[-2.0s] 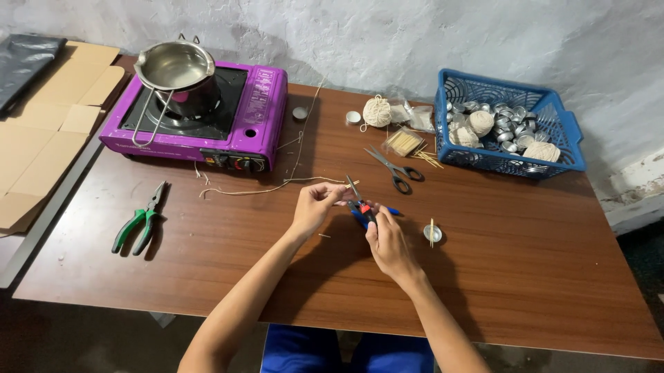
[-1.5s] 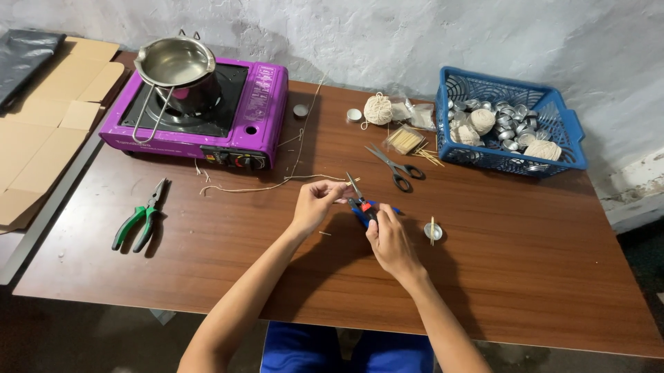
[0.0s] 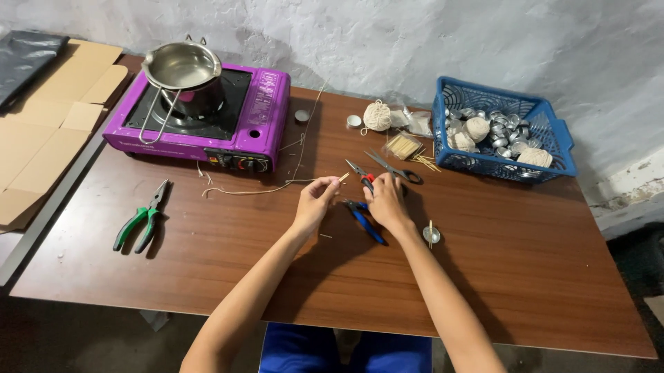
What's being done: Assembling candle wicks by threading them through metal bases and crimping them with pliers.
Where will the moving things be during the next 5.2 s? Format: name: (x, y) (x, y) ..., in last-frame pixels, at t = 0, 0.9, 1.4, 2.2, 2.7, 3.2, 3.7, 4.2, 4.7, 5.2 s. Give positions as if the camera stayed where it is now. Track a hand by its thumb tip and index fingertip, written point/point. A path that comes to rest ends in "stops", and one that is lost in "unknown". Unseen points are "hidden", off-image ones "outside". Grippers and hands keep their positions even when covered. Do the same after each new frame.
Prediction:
blue-handled cutters: (364, 218) (369, 217) (377, 213) (367, 213) (364, 211) (364, 209) (364, 207) (366, 207) (364, 214) (372, 216)
toothpick pair holding a wick: (341, 179) (351, 185) (349, 189) (353, 191) (351, 191) (353, 191) (354, 192) (346, 188) (329, 179) (337, 186)
left hand: (338, 181)/(340, 178) (350, 192)/(350, 188) (352, 192)/(351, 188) (356, 194)/(352, 190) (356, 192)/(351, 189) (357, 193)/(352, 189) (359, 194)/(355, 188) (349, 189)/(348, 185) (333, 178)/(335, 180) (340, 181)/(340, 179)
right hand: (365, 189)/(376, 190) (369, 234)/(379, 207) (379, 215)/(371, 216) (367, 217)/(359, 229) (366, 219)/(358, 226) (365, 218)/(357, 224) (364, 220)/(359, 229) (367, 214)/(363, 223) (354, 226)/(373, 210) (335, 238)/(339, 227)

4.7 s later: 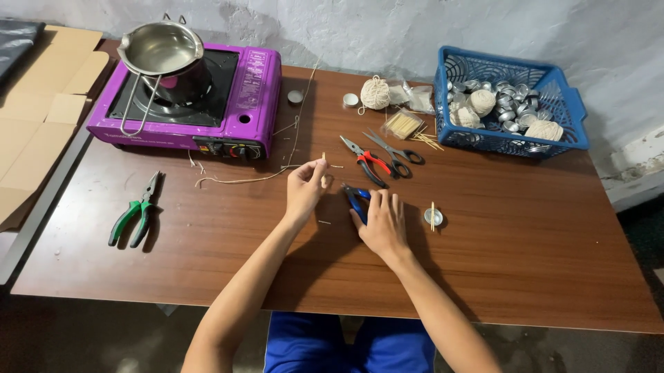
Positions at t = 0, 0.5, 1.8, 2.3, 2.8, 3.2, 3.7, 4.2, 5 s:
toothpick pair holding a wick: (324, 164) (332, 171) (361, 185) (365, 187) (367, 186) (366, 188) (365, 190) stops
left hand: (328, 162)/(330, 165) (334, 166)/(335, 164) (350, 179)/(350, 178) (353, 181)/(354, 181) (354, 183)/(356, 183) (358, 187)/(359, 187) (362, 189)/(358, 189) (360, 193)/(358, 193) (362, 194)/(360, 195)
right hand: (352, 211)/(371, 194) (332, 224)/(336, 213) (376, 191)/(372, 190) (380, 187)/(377, 184) (379, 189)/(378, 190) (374, 191)/(372, 191) (370, 190)/(369, 186) (368, 193)/(367, 194) (370, 193)/(369, 197)

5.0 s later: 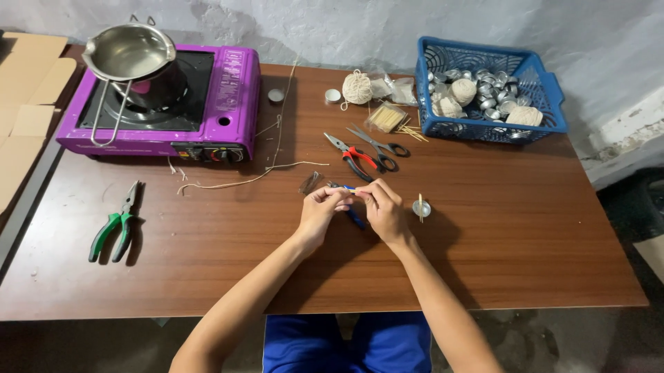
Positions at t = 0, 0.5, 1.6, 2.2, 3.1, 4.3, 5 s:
toothpick pair holding a wick: (351, 191) (352, 192) (353, 191) (353, 193) (373, 181) (373, 193) (369, 188)
tealight cup with toothpicks: (421, 208) (421, 208) (422, 207) (424, 167) (424, 161) stops
left hand: (349, 191)/(348, 192) (349, 191)/(348, 192) (344, 188)/(342, 190) (343, 190)/(342, 192) (361, 182)/(360, 181) (369, 191)/(366, 194) (362, 189)/(358, 190)
right hand: (357, 190)/(357, 193) (358, 192)/(358, 194) (426, 222)/(427, 187) (425, 178)/(431, 148) (378, 187)/(381, 167) (376, 190)/(378, 190) (386, 180)/(389, 173)

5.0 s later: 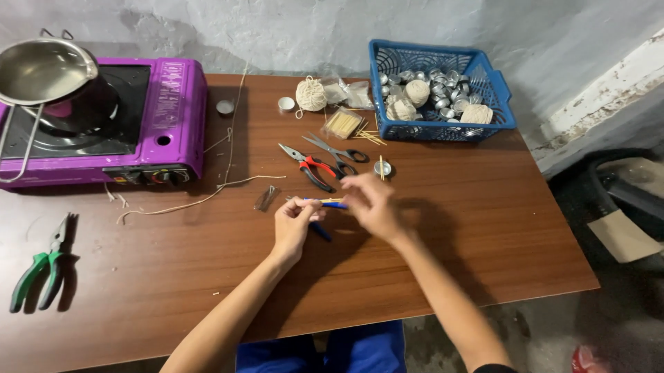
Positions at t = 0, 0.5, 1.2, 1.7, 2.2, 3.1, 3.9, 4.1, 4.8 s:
right hand: (341, 194)/(343, 187) (413, 125)/(425, 122) (431, 108)/(438, 92) (435, 114)/(438, 98) (438, 115)/(431, 101) (409, 121)/(411, 110) (424, 105)/(425, 100) (424, 102)/(428, 103) (439, 112)/(436, 109)

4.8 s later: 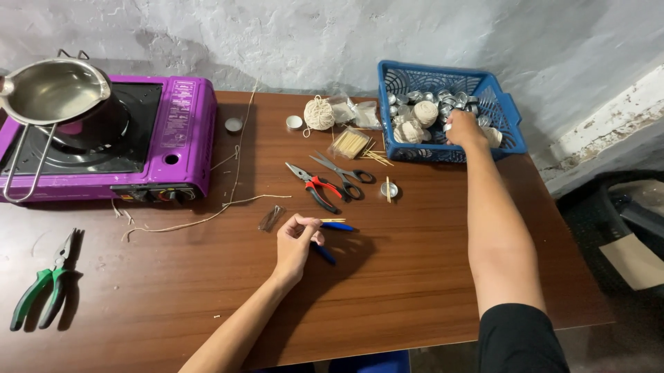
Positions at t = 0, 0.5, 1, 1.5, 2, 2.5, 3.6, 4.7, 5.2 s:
toothpick pair holding a wick: (330, 221) (333, 221) (334, 221) (341, 223) (356, 239) (368, 243) stops
aluminium tealight cup: hidden (460, 115) (460, 120) (382, 228) (369, 249) stops
left hand: (320, 222)/(317, 226) (324, 221)/(321, 224) (323, 221)/(321, 224) (331, 222)/(327, 222) (346, 237)/(341, 230) (358, 236)/(362, 229) (370, 236)/(366, 224) (366, 239)/(362, 226) (361, 249)/(358, 229)
right hand: (450, 131)/(446, 128) (445, 121)/(448, 107) (456, 121)/(469, 108) (380, 235)/(374, 225) (367, 264)/(376, 234) (373, 260)/(379, 234) (370, 264)/(372, 261) (371, 265)/(376, 260) (382, 268)/(387, 254)

